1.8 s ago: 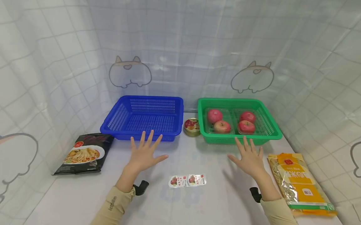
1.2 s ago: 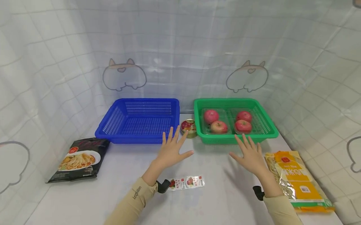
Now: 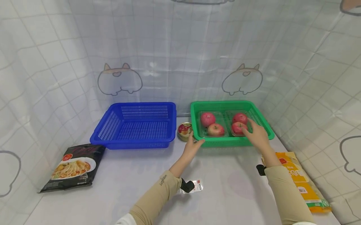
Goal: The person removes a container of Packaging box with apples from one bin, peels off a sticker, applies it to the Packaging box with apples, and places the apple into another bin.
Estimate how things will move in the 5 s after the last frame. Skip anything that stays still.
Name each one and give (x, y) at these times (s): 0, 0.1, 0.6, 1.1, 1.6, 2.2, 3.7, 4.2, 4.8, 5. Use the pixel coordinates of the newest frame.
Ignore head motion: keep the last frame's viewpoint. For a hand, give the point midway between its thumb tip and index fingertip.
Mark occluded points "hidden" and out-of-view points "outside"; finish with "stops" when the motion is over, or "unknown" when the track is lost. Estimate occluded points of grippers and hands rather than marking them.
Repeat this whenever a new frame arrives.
clear plastic box of two apples: (239, 124) (239, 124) (239, 124) (239, 124) (238, 124) hidden (243, 114) (237, 116) (224, 121) (219, 124)
left hand: (193, 135) (193, 135) (193, 137) (193, 136) (194, 136) (194, 136) (193, 135) (193, 134) (191, 125) (191, 127)
right hand: (242, 123) (243, 121) (249, 123) (246, 126) (244, 126) unknown

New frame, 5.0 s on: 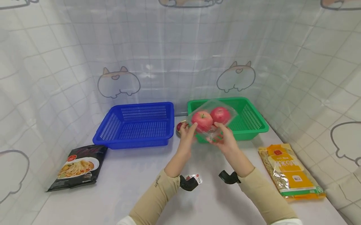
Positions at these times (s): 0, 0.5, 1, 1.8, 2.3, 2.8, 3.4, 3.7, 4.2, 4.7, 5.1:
clear plastic box of two apples: (212, 119) (197, 129) (186, 136) (185, 156) stops
clear sticker backing strip with label: (187, 180) (187, 180) (187, 180) (187, 180) (187, 180) (187, 180) (187, 180) (187, 180) (187, 180) (187, 180) (179, 184)
left hand: (186, 123) (176, 134) (163, 140) (160, 153) (162, 157) (162, 157) (162, 157) (162, 156) (158, 166) (166, 182) (167, 189)
right hand: (215, 124) (203, 136) (205, 137) (202, 147) (200, 152) (198, 150) (197, 151) (197, 151) (198, 149) (181, 170) (175, 191)

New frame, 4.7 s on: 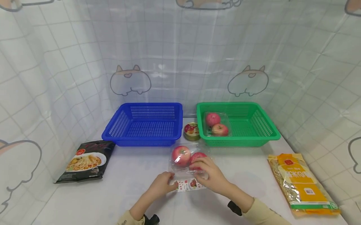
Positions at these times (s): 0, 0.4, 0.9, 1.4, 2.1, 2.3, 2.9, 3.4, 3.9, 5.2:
white and red fruit sticker: (196, 184) (194, 186) (191, 188) (189, 191) (193, 192) (191, 193) (203, 188) (199, 155) (193, 153) (191, 154)
clear sticker backing strip with label: (188, 185) (185, 186) (186, 188) (188, 191) (189, 192) (190, 194) (192, 193) stops
left hand: (171, 183) (172, 190) (173, 194) (174, 197) (174, 199) (175, 199) (176, 199) (175, 196) (184, 153) (183, 158)
right hand: (188, 173) (181, 193) (182, 192) (182, 193) (184, 192) (185, 194) (197, 190) (195, 152) (187, 149) (187, 151)

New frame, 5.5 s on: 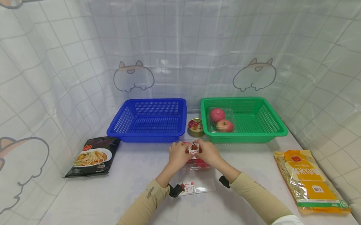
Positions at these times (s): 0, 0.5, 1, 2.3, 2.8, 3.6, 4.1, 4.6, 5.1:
clear plastic box of two apples: (195, 156) (195, 156) (195, 156) (195, 156) (195, 156) (194, 158) (192, 160) (187, 157) (182, 151)
white and red fruit sticker: (194, 151) (193, 150) (194, 150) (193, 151) (193, 150) (193, 153) (191, 156) (187, 152) (183, 146)
left hand: (186, 157) (186, 151) (187, 156) (184, 151) (168, 149) (171, 157) (167, 159) (159, 154) (156, 150)
right hand: (189, 150) (192, 153) (192, 155) (194, 150) (209, 149) (207, 155) (206, 154) (203, 147) (196, 136)

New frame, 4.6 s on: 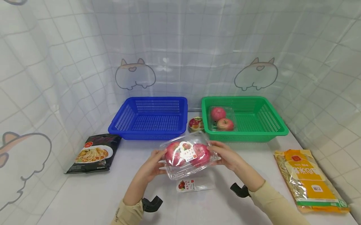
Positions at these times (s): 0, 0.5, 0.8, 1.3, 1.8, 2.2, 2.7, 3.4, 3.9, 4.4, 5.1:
clear plastic box of two apples: (188, 155) (182, 149) (177, 141) (170, 126) (165, 120) (163, 118) (158, 114) (149, 110) (145, 110) (142, 116) (143, 123)
white and red fruit sticker: (188, 151) (183, 144) (180, 136) (171, 121) (166, 114) (164, 112) (158, 109) (150, 104) (145, 105) (142, 112) (142, 120)
left hand: (160, 152) (157, 148) (154, 143) (147, 134) (144, 128) (143, 126) (137, 124) (114, 127) (109, 133) stops
right hand: (203, 146) (197, 135) (196, 126) (182, 127) (173, 125) (170, 122) (164, 118) (155, 113) (149, 113) (145, 120) (144, 128)

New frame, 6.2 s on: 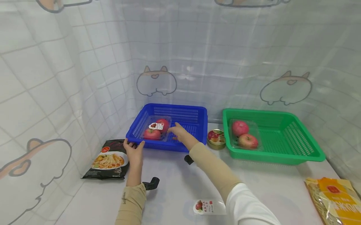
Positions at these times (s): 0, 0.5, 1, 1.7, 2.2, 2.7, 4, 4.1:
clear plastic box of two apples: (244, 135) (244, 135) (244, 135) (244, 135) (244, 135) (244, 135) (251, 131) (251, 130)
left hand: (128, 141) (128, 141) (128, 140) (144, 141) (183, 145) (219, 141) (227, 135) (227, 135)
right hand: (167, 128) (181, 117) (214, 112) (246, 118) (261, 123) (258, 131) stops

